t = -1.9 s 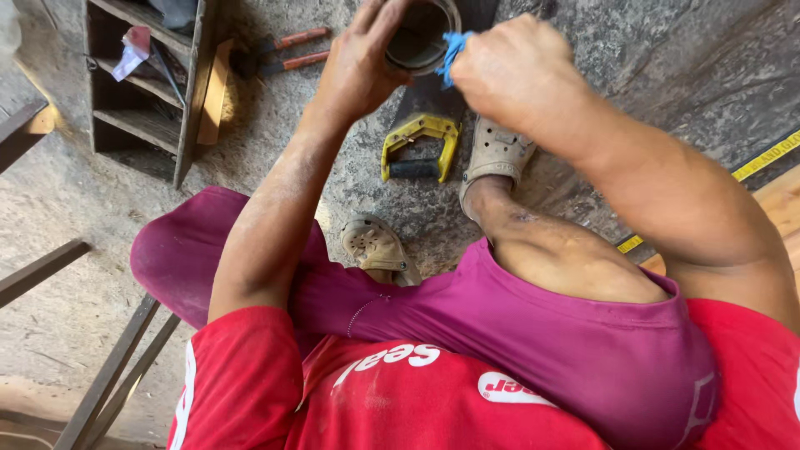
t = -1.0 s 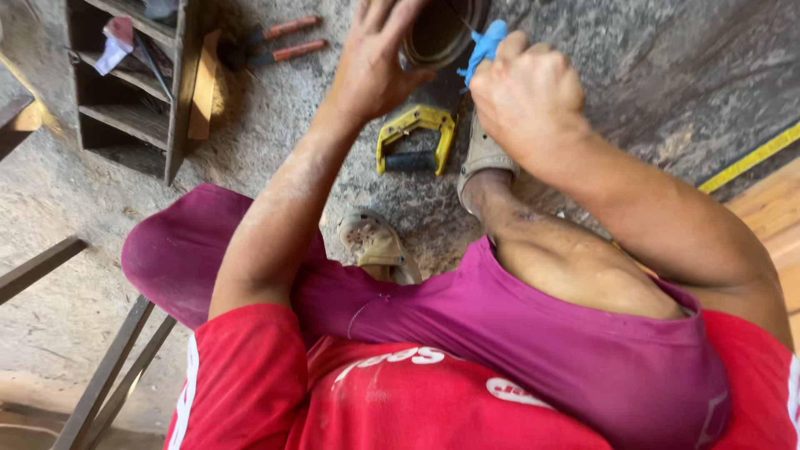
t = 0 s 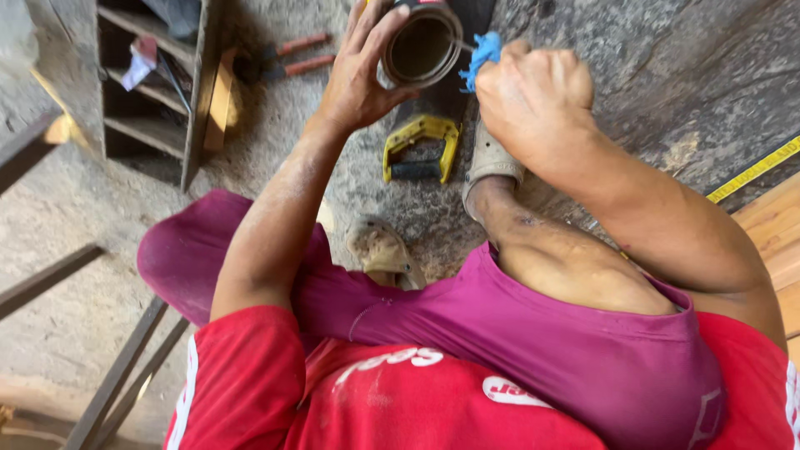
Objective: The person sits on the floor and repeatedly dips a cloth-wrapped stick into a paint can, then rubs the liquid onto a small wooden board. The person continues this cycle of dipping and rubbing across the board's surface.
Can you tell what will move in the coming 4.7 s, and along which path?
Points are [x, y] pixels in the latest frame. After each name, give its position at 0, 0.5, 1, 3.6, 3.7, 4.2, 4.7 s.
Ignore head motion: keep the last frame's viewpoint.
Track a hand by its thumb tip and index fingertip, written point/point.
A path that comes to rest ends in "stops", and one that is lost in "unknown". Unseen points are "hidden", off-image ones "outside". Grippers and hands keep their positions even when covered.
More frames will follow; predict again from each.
open paint can with yellow label: [420, 45] [432, 41] [430, 44] outside stops
long flat metal stick: [464, 48] [467, 33] [462, 49] outside outside outside hidden
blue cloth: [482, 58] [480, 45] [482, 54] outside outside outside outside
left hand: [415, 95]/[407, 13] [417, 91]/[420, 20] [418, 88]/[423, 22] outside outside outside outside
right hand: [499, 88]/[506, 88] [498, 78]/[509, 80] [500, 95]/[502, 94] outside outside outside outside

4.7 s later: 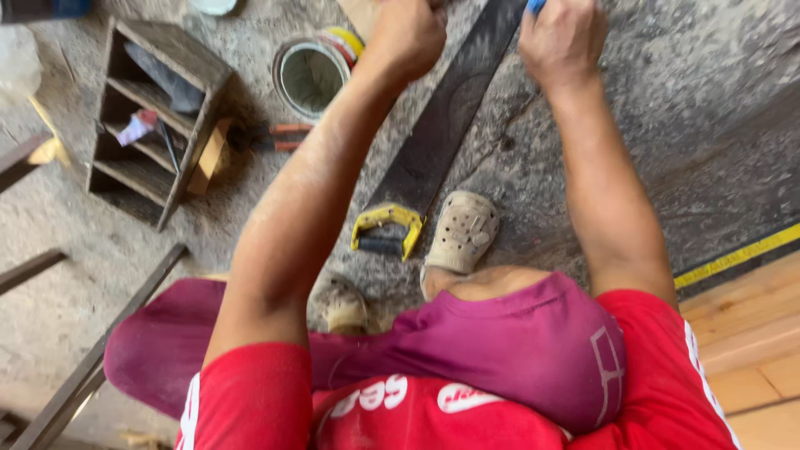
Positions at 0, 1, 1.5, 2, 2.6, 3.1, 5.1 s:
open paint can with yellow label: [316, 75] [316, 75] [316, 75] [318, 97] [360, 119] [369, 118] [378, 128]
long flat metal stick: hidden hidden [392, 92] [482, 86] [405, 105] [401, 125] hidden
blue cloth: [535, 6] [533, 11] [582, 7] [520, 106] [421, 124] [421, 130] [411, 129]
left hand: [443, 12]/[442, 11] [429, 24]/[433, 21] [408, 57]/[404, 56] [340, 116]/[313, 72] [378, 149]/[358, 84] [367, 147]/[354, 84] [350, 147]/[345, 116]
right hand: [539, 10]/[540, 13] [553, 4]/[543, 20] [552, 7]/[563, 13] [497, 134]/[495, 112] [441, 152]/[450, 150] [437, 150]/[444, 150] [438, 145]/[442, 147]

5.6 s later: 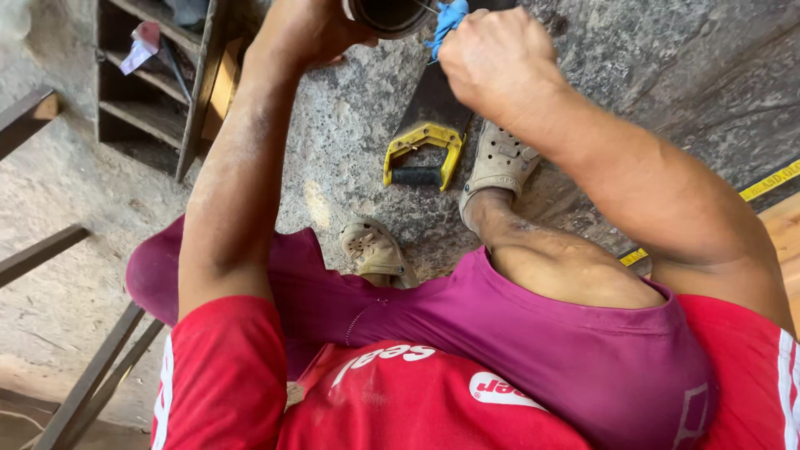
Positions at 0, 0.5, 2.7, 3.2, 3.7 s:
open paint can with yellow label: [392, 12] [392, 9] [398, 13] [388, 6] outside
long flat metal stick: [429, 9] [425, 7] [437, 7] [441, 32] [465, 50]
blue cloth: [448, 24] [443, 20] [454, 10] [465, 32] [516, 71]
right hand: [471, 53]/[480, 52] [471, 44]/[480, 41] [484, 33]/[483, 24] [471, 58]/[478, 62] [495, 83]/[498, 64]

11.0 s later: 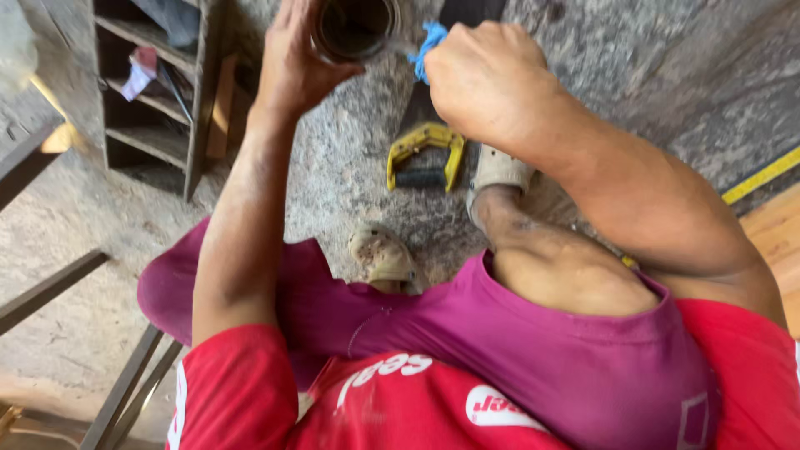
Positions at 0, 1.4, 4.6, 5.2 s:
open paint can with yellow label: [355, 25] [356, 28] [176, 10] [176, 10]
long flat metal stick: hidden [397, 41] outside outside
blue cloth: [429, 49] [425, 39] outside outside
right hand: [461, 76]/[467, 75] [429, 71]/[438, 77] outside outside

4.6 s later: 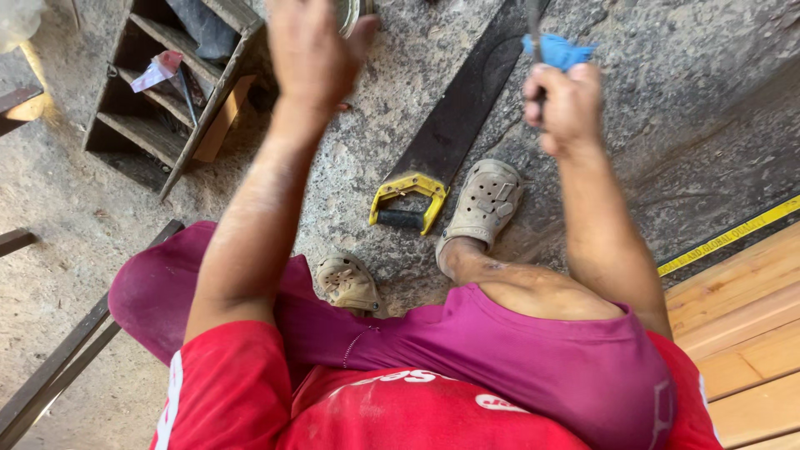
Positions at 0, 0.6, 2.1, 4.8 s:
long flat metal stick: [536, 44] [433, 30] [381, 24] [393, 82]
blue cloth: [559, 51] outside hidden [408, 83]
right hand: [539, 72]/[531, 66] outside outside [421, 104]/[426, 105]

